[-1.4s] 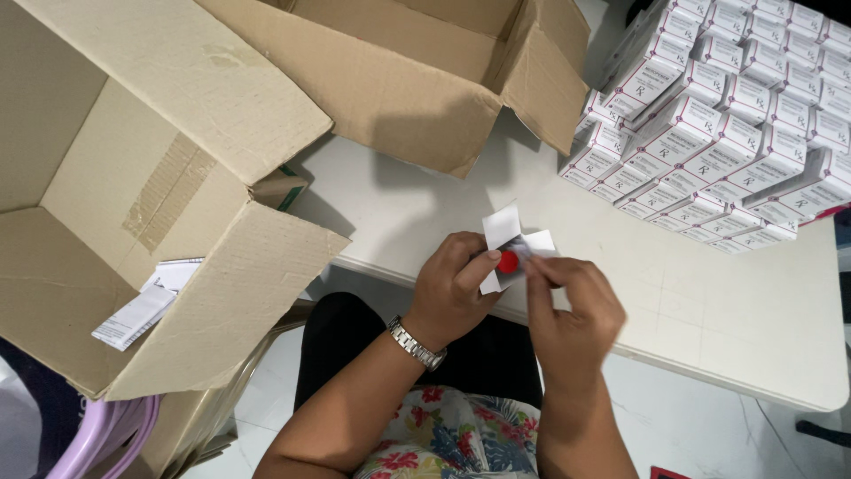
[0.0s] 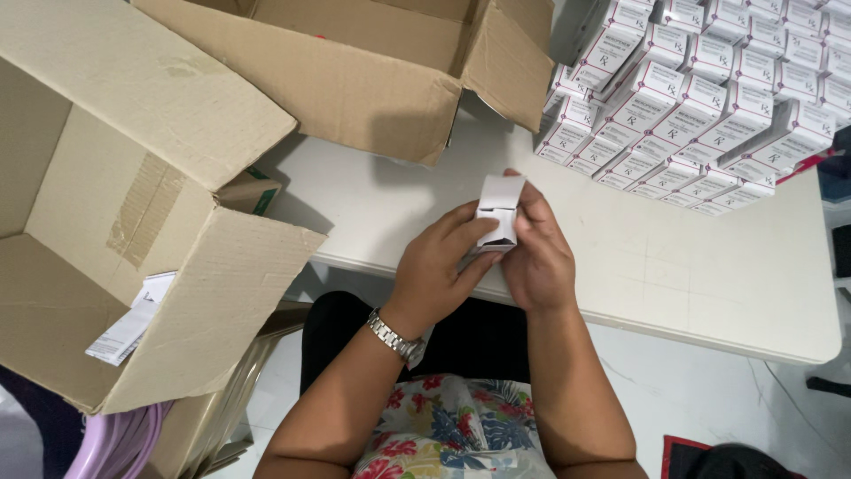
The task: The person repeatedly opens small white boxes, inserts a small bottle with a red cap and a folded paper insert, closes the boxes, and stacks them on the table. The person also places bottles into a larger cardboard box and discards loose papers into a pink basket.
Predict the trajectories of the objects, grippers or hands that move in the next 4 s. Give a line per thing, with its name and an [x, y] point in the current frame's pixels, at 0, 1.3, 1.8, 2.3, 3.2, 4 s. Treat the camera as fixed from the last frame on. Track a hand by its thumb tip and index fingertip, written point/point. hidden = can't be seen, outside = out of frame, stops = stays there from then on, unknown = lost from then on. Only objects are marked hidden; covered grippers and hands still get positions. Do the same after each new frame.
small white medicine box: [496, 224] [491, 226] [486, 225] [826, 175] [817, 151] hidden
brown cardboard box: [366, 64] [366, 64] [366, 64] [366, 64] [366, 64] outside
left hand: [496, 257]/[491, 220] [487, 259]/[482, 226] [470, 254]/[461, 220] [463, 255]/[458, 230] [477, 265]/[473, 240] [393, 190]/[385, 171]
right hand: [521, 220]/[509, 177] [498, 241]/[491, 238] [484, 249]/[488, 237] [832, 184]/outside [571, 165]/[617, 135] [392, 149]/[380, 133]

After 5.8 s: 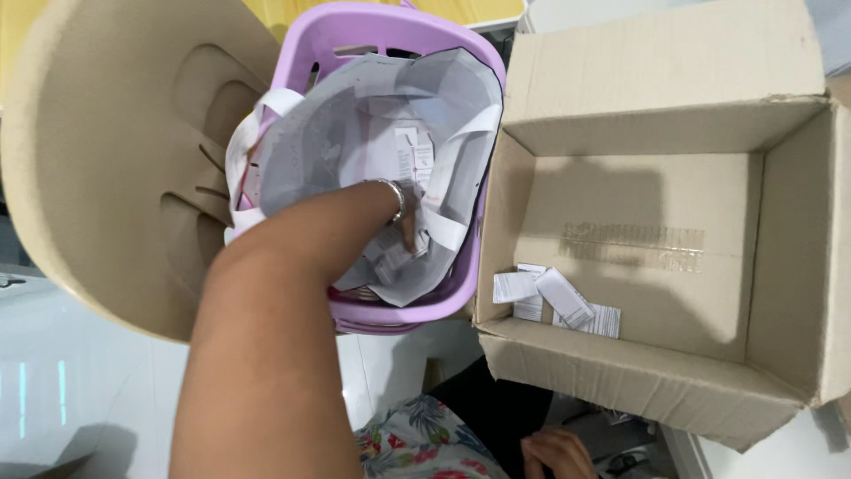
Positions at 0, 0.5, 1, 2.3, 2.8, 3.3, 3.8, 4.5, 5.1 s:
left hand: [388, 248]/[388, 236] [364, 154]/[390, 127] outside outside outside outside outside outside outside
right hand: [525, 438]/[529, 440] [501, 456]/[505, 458] outside outside outside outside outside outside outside

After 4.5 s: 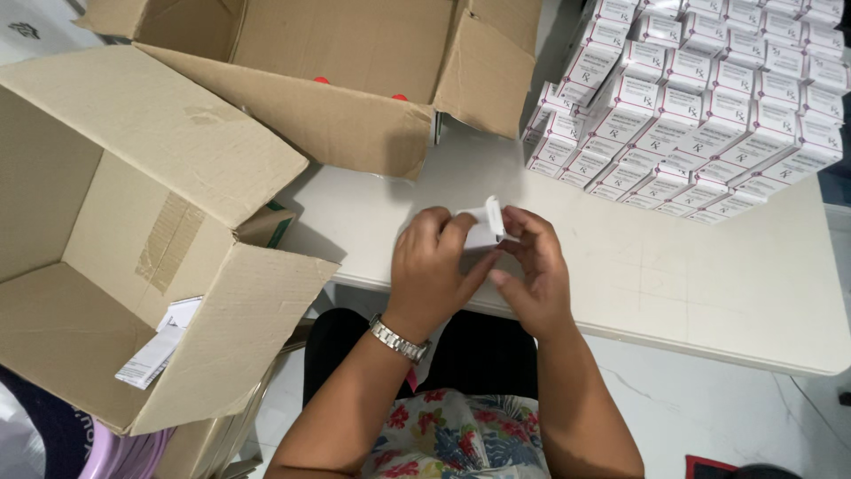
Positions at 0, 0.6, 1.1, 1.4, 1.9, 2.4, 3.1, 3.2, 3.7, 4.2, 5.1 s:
small white medicine box: [479, 226] [490, 242] [493, 245] [491, 239] [479, 249] [488, 246] [484, 251] [487, 248] [480, 238] stops
small red-capped bottle: [322, 80] [322, 80] [322, 80] [322, 80] [322, 80] [322, 80] [345, 55] [352, 32] [492, 209] [484, 223] [476, 232]
folded paper insert: [148, 358] [148, 358] [148, 358] [148, 358] [148, 358] [148, 358] [148, 358] [148, 358] [148, 358] [148, 358] [207, 326]
left hand: [493, 254]/[468, 217] [504, 270]/[486, 219] [505, 271]/[480, 222] [502, 273]/[473, 237] [497, 279]/[480, 219] [508, 276]/[488, 216] [511, 284]/[494, 225] [507, 281]/[490, 223] [489, 264]/[467, 205] [493, 255]/[465, 198] [184, 303]/[178, 284]
right hand: [492, 272]/[515, 213] [475, 265]/[509, 229] [517, 253]/[533, 238] [522, 256]/[500, 212] [511, 252]/[489, 224] [372, 65]/[353, 20] [346, 48]/[342, 36] [356, 12]/[352, 3] [478, 218]/[496, 196] [464, 237]/[491, 211] [432, 341]/[439, 330]

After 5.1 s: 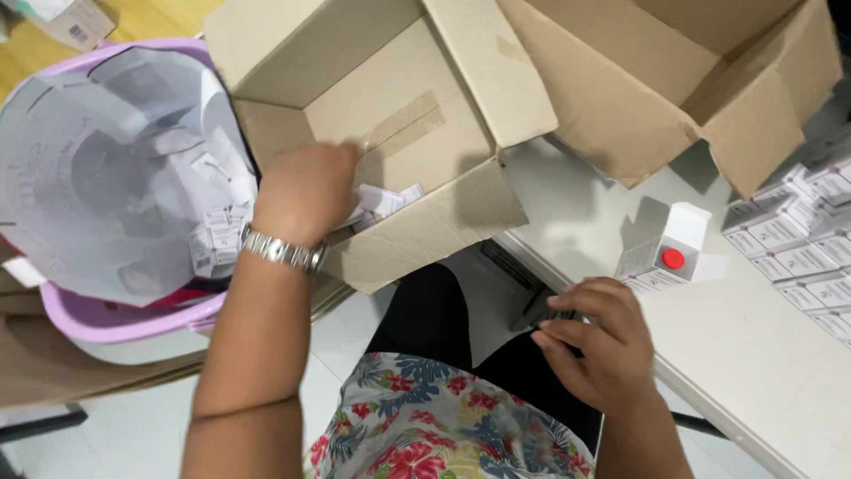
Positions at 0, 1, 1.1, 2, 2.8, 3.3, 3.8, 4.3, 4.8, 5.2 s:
small white medicine box: [662, 259] [662, 259] [662, 259] [645, 261] [647, 266] [639, 268] [635, 272] [632, 268] [640, 264] [629, 266]
small red-capped bottle: [672, 259] [672, 259] [672, 259] [645, 268] [653, 264] hidden hidden hidden hidden hidden
folded paper insert: [352, 213] [692, 347] [755, 322] [681, 251] hidden hidden hidden hidden hidden hidden
left hand: [347, 186]/[349, 169] [606, 336]/[595, 270] [617, 319]/[613, 215] [640, 306]/[641, 230] [636, 307]/[634, 251] [630, 307]/[630, 243] [625, 307]/[637, 236] [627, 300]/[645, 242] [634, 287]/[655, 240] [618, 286]/[644, 244]
right hand: [534, 331]/[551, 325] [689, 347]/[696, 339] [748, 321]/[749, 325] [648, 268]/[684, 240] [690, 298]/[711, 276] [645, 275]/[676, 233] [640, 300]/[635, 277] [631, 282]/[634, 276] [624, 277]/[638, 268] [616, 276]/[625, 275]

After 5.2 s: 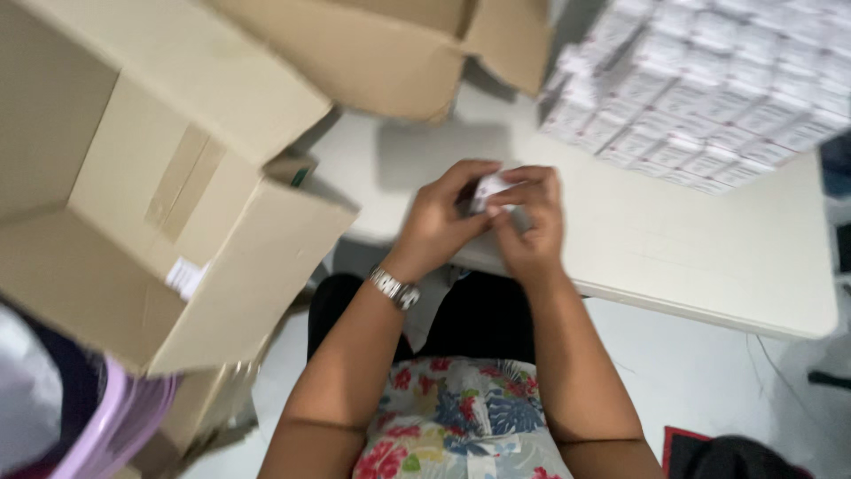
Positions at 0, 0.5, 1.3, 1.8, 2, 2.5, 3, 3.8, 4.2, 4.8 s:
small white medicine box: [492, 194] [513, 197] hidden hidden hidden hidden hidden [604, 59] [604, 59] hidden
small red-capped bottle: hidden hidden hidden hidden hidden [280, 43] [411, 21] [483, 179] [491, 170] [491, 170]
small red-capped bottle: hidden hidden hidden hidden hidden hidden [514, 47] [507, 193] [519, 168] [519, 168]
left hand: [497, 213]/[498, 167] [482, 240]/[485, 171] [499, 246]/[500, 212] [517, 280]/[516, 265] [531, 281]/[535, 272] [544, 262]/[549, 255] [491, 221]/[432, 162] [483, 206]/[470, 166] [479, 208]/[451, 149] [163, 275]/[146, 250]
right hand: [491, 206]/[496, 201] [512, 221]/[511, 201] [503, 68]/outside [325, 54]/[286, 6] [297, 92]/[274, 81] [301, 68]/[263, 60] [451, 46]/[415, 35] [501, 187]/[507, 161] [520, 187]/[529, 158] [439, 213]/[440, 213]

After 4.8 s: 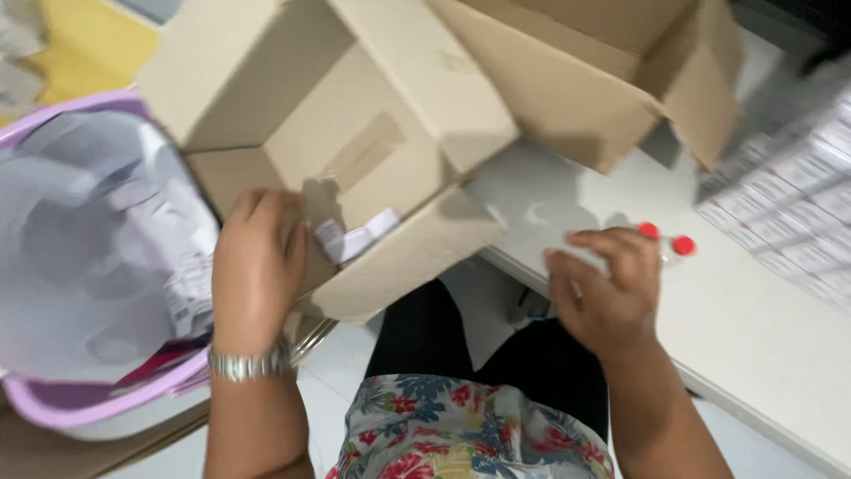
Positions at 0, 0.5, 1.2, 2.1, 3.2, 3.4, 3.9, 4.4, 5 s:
small red-capped bottle: [644, 234] [644, 234] [644, 234] [615, 232] [511, 160] stops
folded paper insert: hidden [350, 235] [320, 195] [298, 233] [534, 244] [546, 288] [550, 281] [548, 277] [545, 272]
pale taped cardboard box: [332, 149] [332, 149] [353, 136] [329, 141] stops
tote bag with white handles: [100, 246] [100, 246] [100, 246] [100, 246] [115, 246] [170, 233] [69, 216] stops
left hand: [301, 228]/[297, 204] [335, 234]/[332, 216] [322, 212]/[297, 213] [276, 247]/[235, 254] [102, 90]/[43, 64] [157, 139]/[138, 128] [203, 214]/[197, 195] [247, 216]/[210, 188] [171, 183]/[171, 140]
right hand: [552, 257]/[556, 258] [437, 289]/[425, 263] [439, 244]/[426, 242] [616, 240]/[611, 212] [521, 241]/[530, 242] [537, 281]/[542, 276] [542, 271]/[550, 268] [534, 249]/[539, 245] [541, 253]/[547, 250]

